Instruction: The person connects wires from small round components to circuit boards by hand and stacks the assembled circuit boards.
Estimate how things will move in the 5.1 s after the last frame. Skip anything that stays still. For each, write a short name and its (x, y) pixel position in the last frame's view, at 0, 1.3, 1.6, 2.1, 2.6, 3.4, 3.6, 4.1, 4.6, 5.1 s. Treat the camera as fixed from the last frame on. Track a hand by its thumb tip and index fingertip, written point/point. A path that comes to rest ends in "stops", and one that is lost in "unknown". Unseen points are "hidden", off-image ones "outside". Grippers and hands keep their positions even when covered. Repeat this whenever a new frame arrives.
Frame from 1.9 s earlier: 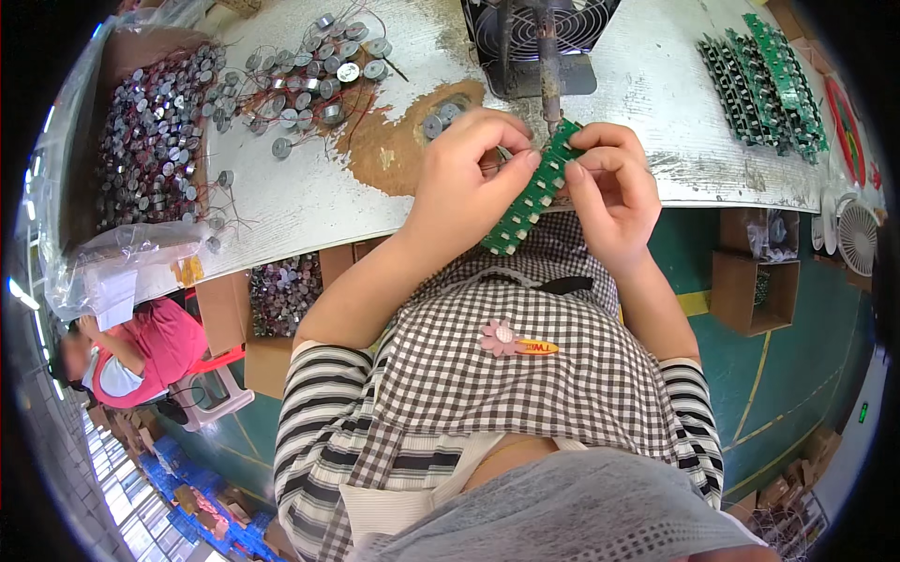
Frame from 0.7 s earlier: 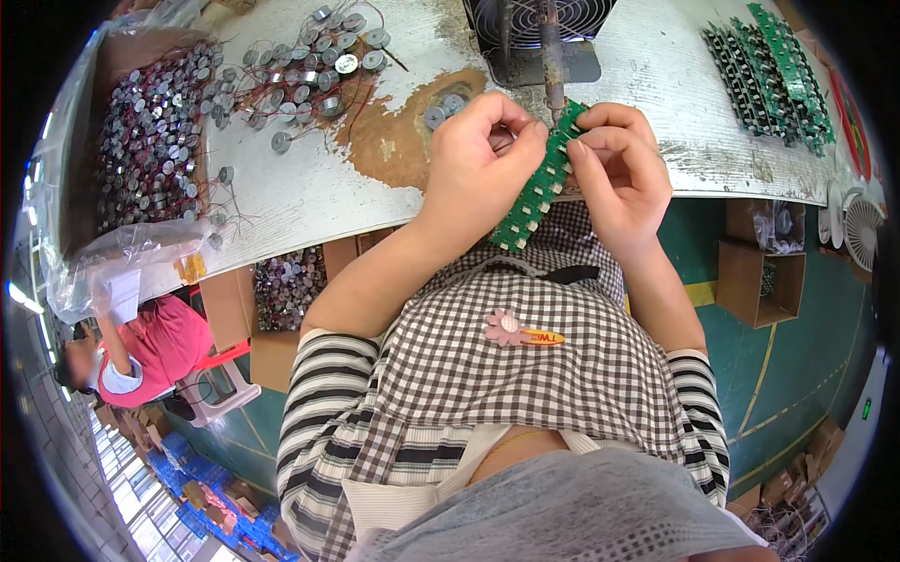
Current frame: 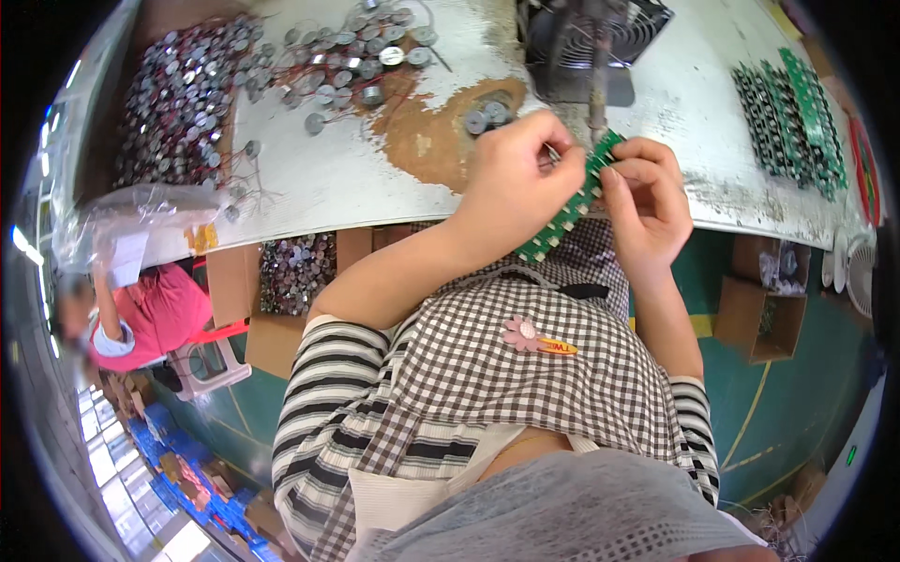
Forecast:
green circuit board strip: (574, 201) (573, 192) (562, 197) (557, 203) (560, 201) (556, 206) (556, 206) (547, 206) (551, 207) (562, 203)
bunch of wired round components: (487, 117) (487, 117) (499, 133) (489, 114) (489, 114) hidden hidden hidden hidden (506, 140)
thin solder wire: hidden hidden hidden (591, 169) (599, 156) (594, 163) (595, 162) (592, 155) (585, 188) (575, 226)
left hand: (580, 154)/(568, 155) (434, 112)/(439, 113) (469, 138)/(475, 137) (570, 164)/(562, 153) (577, 158)/(571, 151) (573, 167)/(566, 161) (572, 161)/(567, 154) (581, 150)/(571, 146) (577, 150)/(567, 147) (450, 121)/(462, 85)
right hand: (606, 173)/(612, 169) (620, 160)/(628, 162) (611, 164)/(612, 161) (599, 182)/(605, 180) (602, 171)/(611, 168) (595, 179)/(604, 176) (597, 177)/(606, 175) (595, 172)/(605, 169) (596, 170)/(605, 168) (608, 159)/(618, 159)

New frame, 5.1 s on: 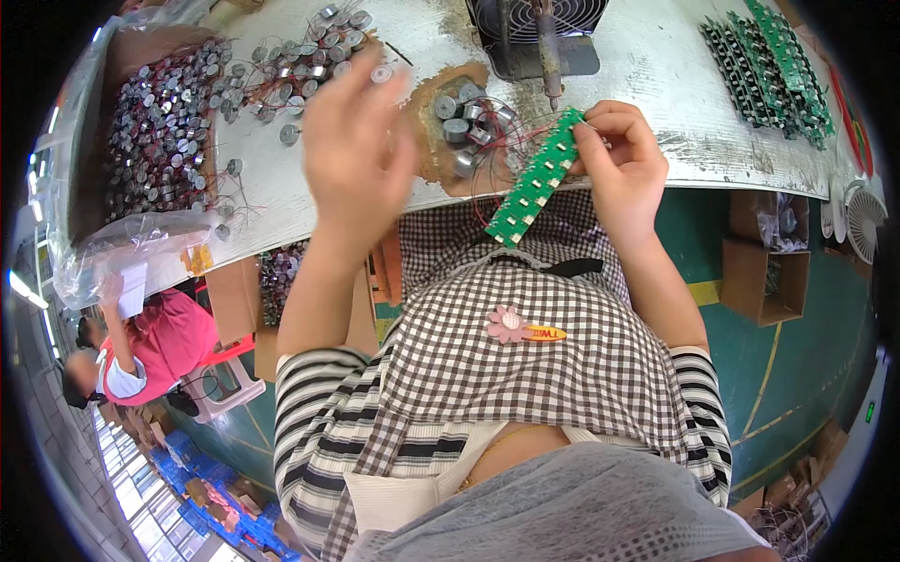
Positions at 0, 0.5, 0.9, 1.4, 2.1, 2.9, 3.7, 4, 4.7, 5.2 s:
green circuit board strip: (537, 178) (434, 159) (468, 172) (463, 140) (440, 134) (457, 136) (382, 217) (237, 291) hidden hidden
green circuit board strip: (728, 73) (728, 73) (728, 73) (728, 73) (728, 73) (728, 73) (728, 73) (725, 72) (718, 70) (687, 87)
bunch of wired round components: (470, 124) (430, 176) (435, 240) (441, 220) (451, 192) (455, 184) (424, 294) hidden hidden hidden
thin solder wire: (547, 198) (538, 244) hidden hidden hidden hidden hidden hidden hidden hidden
left hand: (411, 112)/(414, 76) (363, 124)/(373, 118) (421, 141)/(444, 134) (435, 124)/(457, 113) (417, 122)/(440, 104) (426, 153)/(471, 143) (360, 206)/(383, 221) (231, 298)/(235, 288) (512, 188)/(521, 171) (655, 164)/(659, 160)
right hand: (577, 129)/(588, 127) (546, 202)/(534, 180) (467, 116)/(471, 116) (481, 99)/(480, 95) (472, 151)/(469, 136) (485, 124)/(494, 124) (452, 202)/(452, 192) (446, 222)/(441, 209) (747, 121)/(752, 119) (735, 153)/(728, 152)

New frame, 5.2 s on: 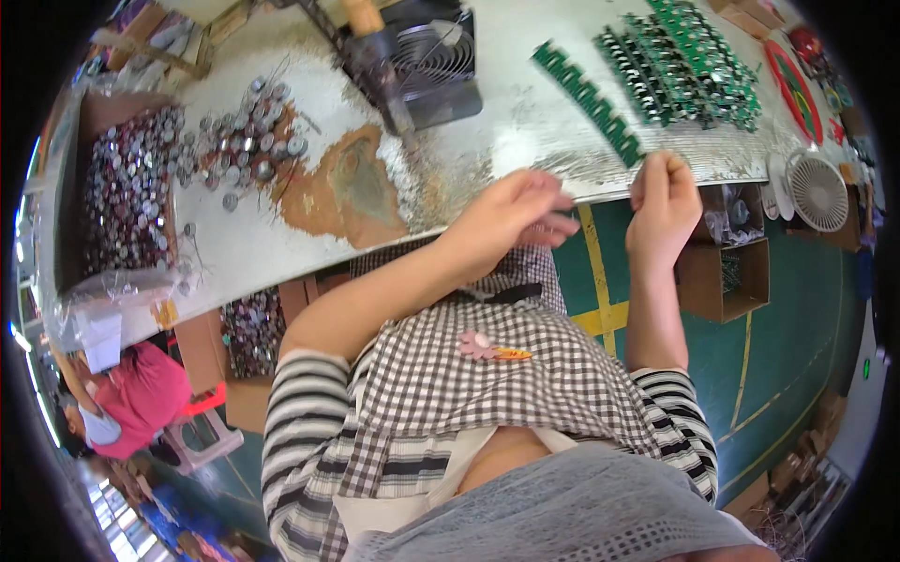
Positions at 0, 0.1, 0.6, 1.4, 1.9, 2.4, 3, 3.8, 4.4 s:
green circuit board strip: (591, 103) (528, 148) (487, 176) (484, 151) (490, 148) (503, 127) (490, 121) (471, 122) (474, 129)
round metal component with wires: hidden hidden hidden hidden hidden hidden (372, 262) (398, 243) hidden
left hand: (551, 190)/(561, 185) (551, 172)/(562, 172) (481, 221)/(469, 218) (242, 163)/(246, 159) (205, 163)/(210, 158) (223, 207)/(221, 192) (388, 196)/(394, 199) (423, 179)/(427, 179) (431, 191)/(433, 195)
right hand: (647, 159)/(640, 160) (595, 191)/(592, 193) (508, 219)/(507, 211) (494, 175)/(492, 171) (500, 171)/(502, 170) (519, 157)/(517, 154) (478, 178)/(487, 177) (466, 180)/(474, 177) (470, 194)/(479, 194)

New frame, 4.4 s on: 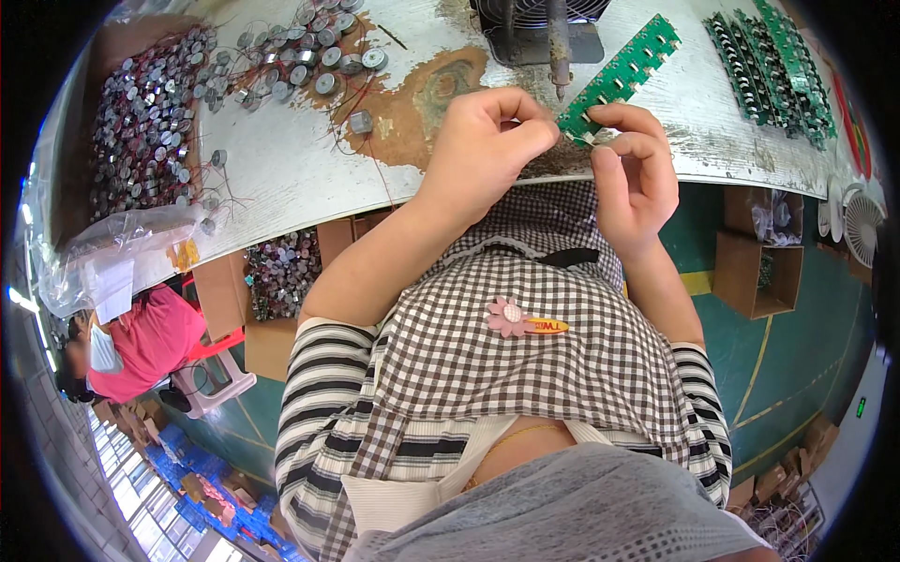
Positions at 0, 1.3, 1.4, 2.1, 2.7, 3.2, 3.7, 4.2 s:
green circuit board strip: (620, 79) (619, 78) (621, 76) (624, 68) (611, 102) (601, 101) (600, 100) (597, 93)
round metal component with wires: (360, 122) (360, 122) (360, 122) (360, 122) (360, 122) (386, 138) (416, 158) (477, 189)
thin solder wire: (582, 138) (572, 115) (572, 114) (575, 106) hidden hidden hidden (563, 125)
left hand: (550, 132)/(550, 136) (542, 110)/(535, 113) (543, 110)/(535, 113) (543, 107)/(537, 108) (540, 112)/(529, 99) (361, 115)/(368, 99) (418, 104)/(423, 105) (527, 124)/(525, 121)
right hand: (595, 144)/(607, 146) (579, 128)/(596, 130) (579, 126)/(596, 129) (579, 122)/(597, 124) (619, 121)/(619, 122) (607, 118)/(605, 116) (589, 126)/(598, 129) (578, 134)/(587, 135)

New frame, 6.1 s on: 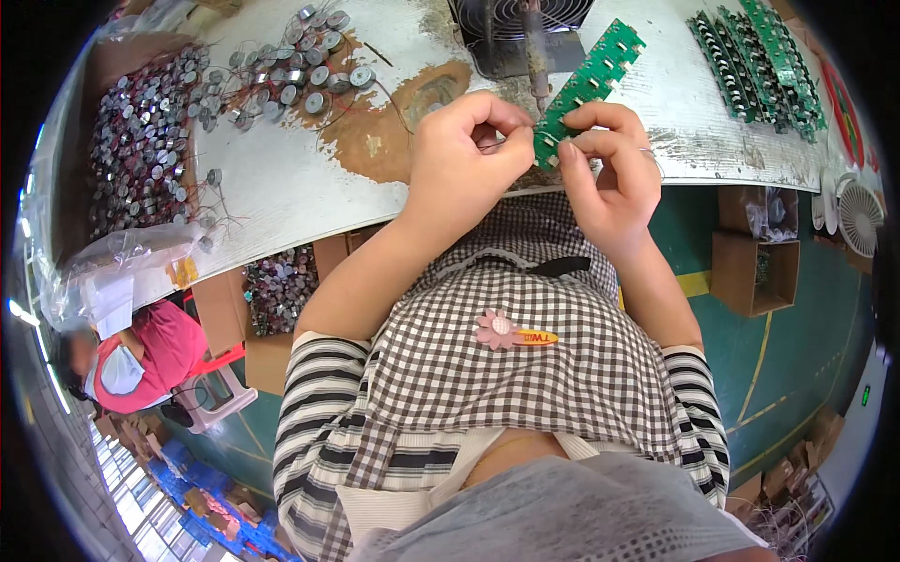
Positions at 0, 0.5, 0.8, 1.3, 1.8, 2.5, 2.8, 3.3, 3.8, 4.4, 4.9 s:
green circuit board strip: (586, 90) (586, 84) (585, 104) (581, 114) (576, 115) (563, 114) (567, 108) stops
round metal component with wires: (361, 77) (361, 77) (361, 77) (366, 124) (374, 180) hidden hidden hidden hidden hidden hidden
left hand: (528, 131)/(521, 129) (527, 118)/(519, 116) (530, 139)/(521, 137) (366, 92)/(390, 66) (383, 112)/(382, 108) (514, 140)/(506, 130) (521, 136)/(513, 131) (514, 118)/(506, 110) (499, 113)/(494, 113) (528, 135)/(522, 130) (533, 138)/(528, 135)
right hand: (564, 141)/(577, 141) (565, 128)/(576, 129) (566, 147)/(576, 145) (596, 126)/(595, 126) (580, 135)/(590, 135) (560, 142)/(571, 143) (561, 139)/(575, 136) (564, 134)/(576, 135) (564, 136)/(576, 137) stops

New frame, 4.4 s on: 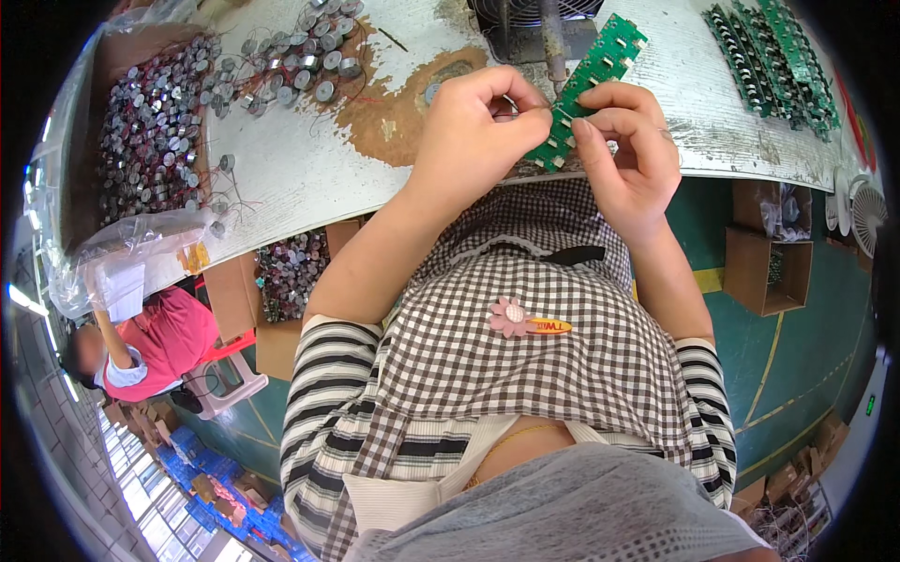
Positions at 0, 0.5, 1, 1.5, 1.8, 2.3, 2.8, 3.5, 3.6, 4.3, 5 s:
green circuit board strip: (586, 90) (588, 92) (584, 85) (586, 103) (586, 102) (584, 102) (578, 106) (577, 106) (578, 107) (578, 108) (562, 117)
left hand: (545, 121)/(538, 116) (550, 124)/(545, 121) (549, 107)/(540, 104) (553, 123)/(544, 119) (551, 111)/(545, 105) (542, 115)/(528, 100) (362, 70)/(367, 53) (324, 62)/(318, 57) (329, 69)/(328, 61) (336, 125)/(336, 108) (433, 129)/(440, 124)

